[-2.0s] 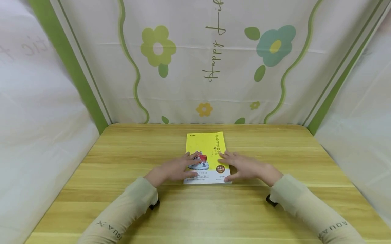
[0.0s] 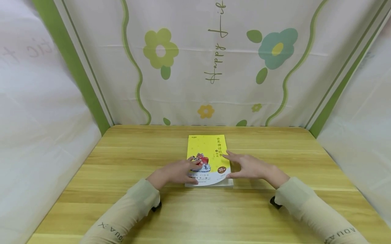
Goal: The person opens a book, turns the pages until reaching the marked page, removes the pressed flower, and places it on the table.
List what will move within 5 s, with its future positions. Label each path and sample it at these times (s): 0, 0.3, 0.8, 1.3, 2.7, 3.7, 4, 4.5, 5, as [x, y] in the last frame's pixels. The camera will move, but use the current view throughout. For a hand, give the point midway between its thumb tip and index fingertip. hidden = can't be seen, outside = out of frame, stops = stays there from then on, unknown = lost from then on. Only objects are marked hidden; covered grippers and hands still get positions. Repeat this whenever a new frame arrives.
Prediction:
yellow paperback book: [208, 159] [208, 159] [208, 159] [208, 158] [206, 159] [203, 159] [201, 159] [197, 159] [195, 159]
left hand: [201, 177] [201, 177] [201, 177] [201, 177] [202, 144] [186, 146] [187, 153] [192, 154] [185, 155]
right hand: [225, 168] [224, 166] [225, 153] [226, 153] [203, 160] [213, 177] [214, 181] [216, 183] [221, 183]

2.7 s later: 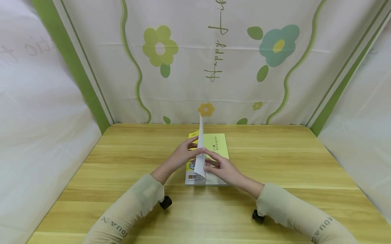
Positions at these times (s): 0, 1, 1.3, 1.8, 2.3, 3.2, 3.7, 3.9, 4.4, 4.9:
yellow paperback book: [206, 158] [203, 158] [202, 158] [197, 158] stops
left hand: [202, 143] [186, 145] [188, 152] [192, 153] [185, 154] [186, 158] unknown
right hand: [203, 159] [213, 176] [214, 180] [216, 182] [222, 181] [226, 179] [225, 169] [225, 166] [221, 151] [215, 151]

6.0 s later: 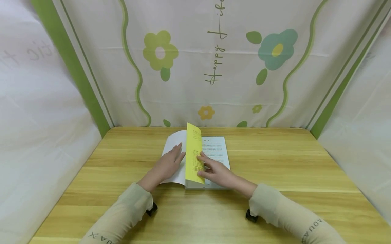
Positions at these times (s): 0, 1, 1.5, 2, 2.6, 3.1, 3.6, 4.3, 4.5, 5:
left hand: [182, 149] [187, 153] [186, 156] [186, 156] [184, 156] [180, 155] [183, 156] [189, 161] [188, 161] unknown
right hand: [197, 166] [189, 174] [195, 177] [210, 183] [222, 184] [225, 184] [227, 184] [226, 175] [225, 171] [221, 158]

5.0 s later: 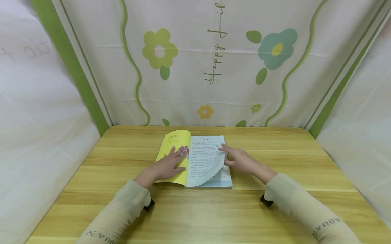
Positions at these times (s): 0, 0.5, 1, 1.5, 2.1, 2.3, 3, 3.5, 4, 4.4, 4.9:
right hand: [221, 157] [220, 148] [206, 163] [201, 170] [193, 171] [191, 172] [193, 171] [205, 173] [213, 184] [217, 185] [218, 185]

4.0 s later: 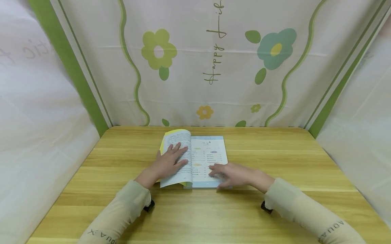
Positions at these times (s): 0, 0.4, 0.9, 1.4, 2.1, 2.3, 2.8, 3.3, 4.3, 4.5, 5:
right hand: [213, 185] [216, 185] [218, 185] [221, 184] [223, 178] [223, 173] [215, 160] [212, 148] [195, 167] [192, 166] [186, 167]

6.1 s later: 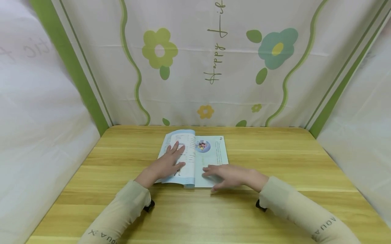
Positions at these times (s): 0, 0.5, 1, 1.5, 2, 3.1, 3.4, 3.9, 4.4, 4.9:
right hand: [206, 184] [215, 185] [218, 183] [221, 182] [223, 180] [216, 162] [213, 160] [210, 166] [207, 167] [200, 167]

